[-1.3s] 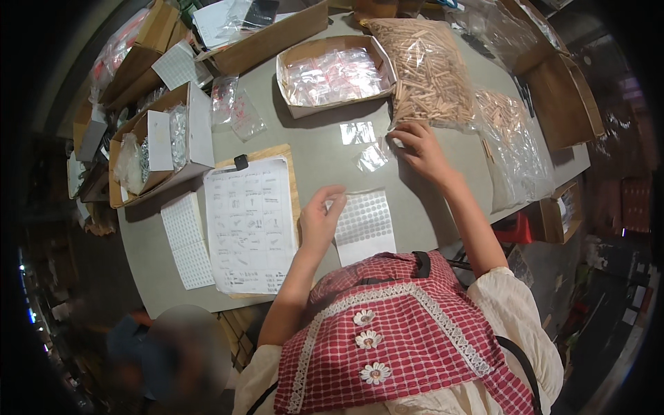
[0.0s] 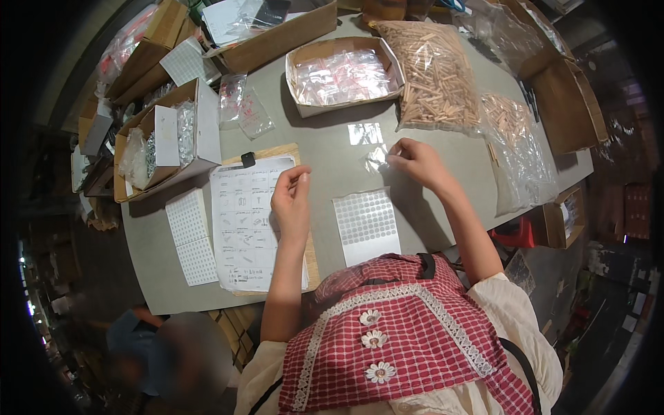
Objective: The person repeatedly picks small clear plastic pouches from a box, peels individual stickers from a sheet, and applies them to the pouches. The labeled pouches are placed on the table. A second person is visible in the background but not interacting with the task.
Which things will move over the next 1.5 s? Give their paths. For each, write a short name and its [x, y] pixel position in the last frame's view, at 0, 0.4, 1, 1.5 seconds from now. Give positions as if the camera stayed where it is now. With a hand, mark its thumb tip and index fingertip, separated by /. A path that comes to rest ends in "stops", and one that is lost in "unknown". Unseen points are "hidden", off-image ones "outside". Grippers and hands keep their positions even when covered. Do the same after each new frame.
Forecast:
small clear plastic pouch: [378, 159] [368, 142] [374, 74] hidden
small clear plastic pouch: [364, 133] [362, 130] [371, 72] hidden
left hand: [305, 175]/[309, 171] [281, 198]/[283, 189] [265, 178]/[260, 167] [251, 120]/[245, 104]
right hand: [389, 160]/[397, 158] [376, 145]/[381, 137] [370, 80]/[367, 72] [381, 144]/[374, 137]

